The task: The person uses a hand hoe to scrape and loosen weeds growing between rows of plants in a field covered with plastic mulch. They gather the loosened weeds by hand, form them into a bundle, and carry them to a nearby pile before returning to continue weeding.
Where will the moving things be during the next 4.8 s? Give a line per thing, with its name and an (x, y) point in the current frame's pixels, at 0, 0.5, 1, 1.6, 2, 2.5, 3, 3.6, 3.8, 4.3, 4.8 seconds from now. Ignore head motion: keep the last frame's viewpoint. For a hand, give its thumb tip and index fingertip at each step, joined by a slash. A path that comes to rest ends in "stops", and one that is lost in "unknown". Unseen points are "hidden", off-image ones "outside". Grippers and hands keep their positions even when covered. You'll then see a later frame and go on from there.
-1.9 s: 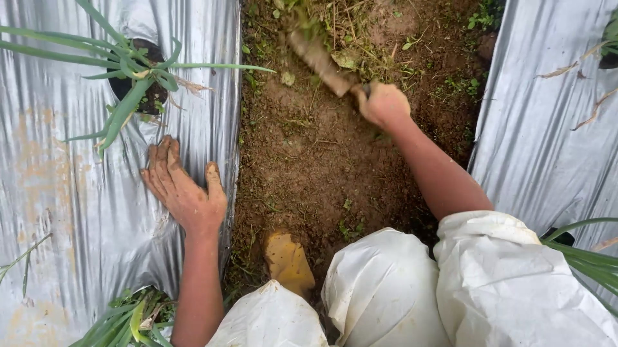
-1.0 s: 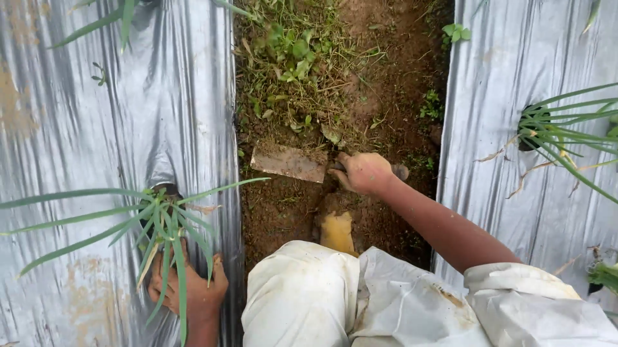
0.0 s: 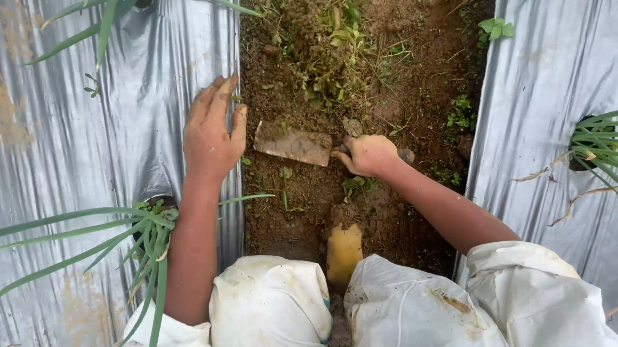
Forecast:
hand hoe with a flat cleaver-like blade: (311, 148) (339, 160) (390, 118) (385, 112) (377, 109) (395, 74) (327, 188) (321, 109) (316, 99) (314, 45) (320, 23)
pile of loose green weeds: (323, 53) (323, 53) (323, 53) (338, 72) (334, 58) (334, 58) (334, 68) (327, 35) (338, 42) (341, 12) outside
left hand: (242, 107)/(233, 79) (245, 109)/(238, 85) (241, 107)/(231, 82) (241, 109)/(233, 87) (240, 108)/(233, 91) (241, 111)/(236, 96) (231, 107)/(228, 91) (225, 109)/(212, 86) (219, 107)/(209, 83) (218, 108)/(203, 85) (227, 103)/(206, 78)
right hand: (337, 157)/(352, 154) (367, 164)/(380, 159) (395, 157)/(405, 157) (379, 153)/(388, 140) (383, 147)/(391, 131) (391, 120)/(400, 104) (354, 193)/(371, 196) (347, 121)/(368, 130) (338, 109)/(359, 115) (336, 57)/(359, 69) (349, 47)/(368, 54)

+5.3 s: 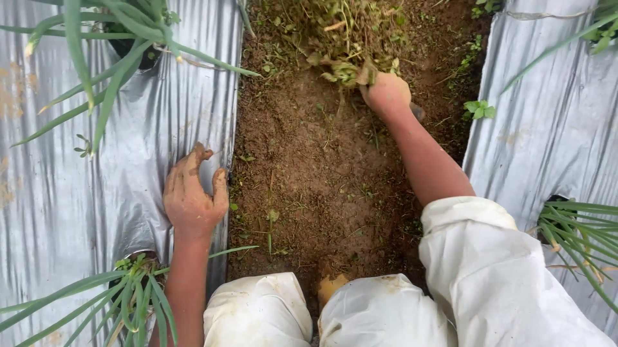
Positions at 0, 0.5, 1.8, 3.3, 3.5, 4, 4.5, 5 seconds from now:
hand hoe with a flat cleaver-like blade: (330, 102) (342, 127) (347, 99) (356, 90) (360, 84) (360, 92) (410, 61) (424, 0)
pile of loose green weeds: (343, 34) outside stops
left hand: (219, 168)/(200, 148) (225, 170)/(208, 152) (332, 44)/outside (347, 49)/outside (319, 19)/outside (349, 34)/outside (302, 35)/(301, 23) (318, 21)/outside
right hand: (358, 82)/(375, 92) (366, 151)/(374, 153) (380, 137)/(384, 122) (385, 134)/(385, 114) (391, 135)/(392, 116) (392, 138)/(393, 121) (397, 104)/(407, 96) (414, 52)/(416, 50)

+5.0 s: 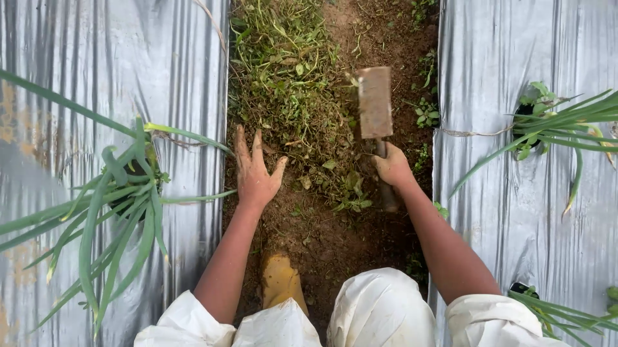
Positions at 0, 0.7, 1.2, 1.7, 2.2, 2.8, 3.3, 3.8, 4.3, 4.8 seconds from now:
hand hoe with a flat cleaver-like blade: (377, 118) (377, 17) (337, 6) (310, 14) (315, 56) (319, 45) (305, 44) (348, 89) (368, 63) (353, 106)
pile of loose green weeds: (292, 96) (292, 96) (288, 83) (287, 94) (297, 120) (291, 114) (287, 117) (293, 121) (301, 126) (298, 130)
left hand: (285, 156)/(258, 127) (291, 111)/(264, 90) (271, 105)/(277, 97) (289, 127)/(297, 123) (267, 63)/(246, 41) (292, 131)/(275, 115) (298, 158)/(290, 149) (302, 129)/(285, 119) (290, 82)/(259, 61) (297, 118)/(271, 101)
right hand: (374, 158)/(376, 153) (393, 44)/(402, 40) (350, 38)/(354, 41) (339, 44)/(344, 43) (351, 74)/(355, 71) (347, 85)/(348, 81) (331, 73)/(334, 69) (357, 99)/(358, 97) (369, 96)/(376, 95) (360, 117)/(365, 113)

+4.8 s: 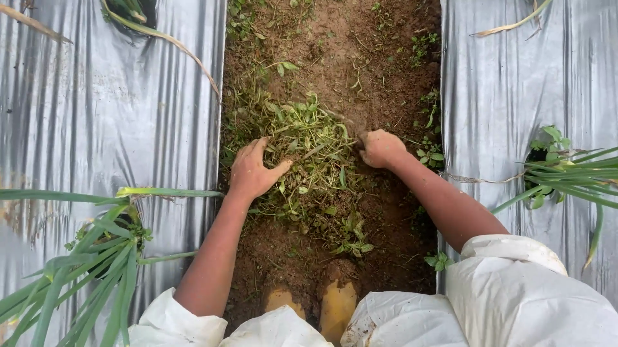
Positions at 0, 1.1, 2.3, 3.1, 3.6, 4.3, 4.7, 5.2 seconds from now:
hand hoe with a flat cleaver-like blade: (353, 141) (345, 83) (354, 155) (352, 177) (348, 142) (345, 216) (347, 134) (371, 94)
pile of loose green weeds: (297, 159) (301, 169) (309, 189) (308, 197) (302, 196) (295, 208) (287, 99) (281, 117)
left hand: (292, 162)/(267, 140) (293, 192)/(273, 166) (281, 162)/(257, 143) (282, 186)/(264, 175) (281, 187)/(260, 168) (298, 207)/(253, 194) (300, 119)/(239, 89) (319, 271)/(340, 230)
right hand: (360, 153)/(366, 148) (353, 114)/(358, 112) (360, 166)/(360, 157) (359, 189)/(362, 181) (360, 177)/(365, 172) (347, 228)/(350, 225) (346, 150)/(348, 143) (374, 134)/(380, 131)

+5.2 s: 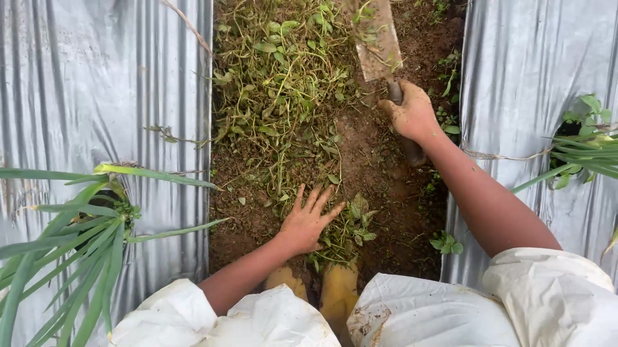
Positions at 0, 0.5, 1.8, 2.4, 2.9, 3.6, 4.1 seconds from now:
hand hoe with a flat cleaver-like blade: (380, 56) (362, 52) (323, 156) (323, 159) (308, 181) (313, 174) (312, 175)
left hand: (320, 247)/(342, 205) (300, 175)/(310, 161) (247, 144)/(235, 126) (248, 146)/(239, 130) (257, 145)/(260, 133) (269, 161)/(271, 150) (269, 161)/(270, 151)
right hand: (383, 102)/(390, 98) (372, 103)/(382, 97) (343, 154)/(357, 150) (346, 156)/(356, 151) (338, 179)/(345, 175) (340, 176)/(343, 167) (339, 177)/(343, 167)

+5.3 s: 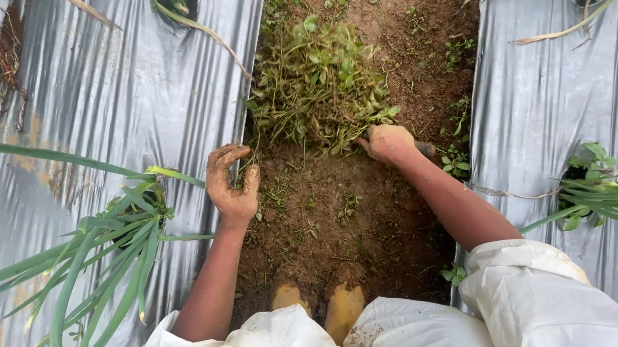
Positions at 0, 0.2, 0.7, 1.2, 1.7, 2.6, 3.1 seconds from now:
hand hoe with a flat cleaver-like blade: (361, 139) (343, 155) (326, 169) (400, 98) (396, 75) (372, 137) (371, 95)
pile of loose green weeds: (321, 87) (324, 85) (322, 87) (321, 95) (321, 88) (311, 97) (310, 93)
left hand: (254, 162)/(249, 152) (253, 160)/(246, 149) (255, 164)/(245, 151) (289, 143)/(258, 123) (304, 124)/(257, 133) (290, 111)/(262, 127) (291, 124)/(261, 139)
right hand: (360, 143)/(377, 144) (357, 158)/(373, 160) (357, 174)/(371, 164) (400, 134)/(410, 120) (396, 107)/(403, 95) (373, 147)/(376, 141) (376, 114)/(376, 98)

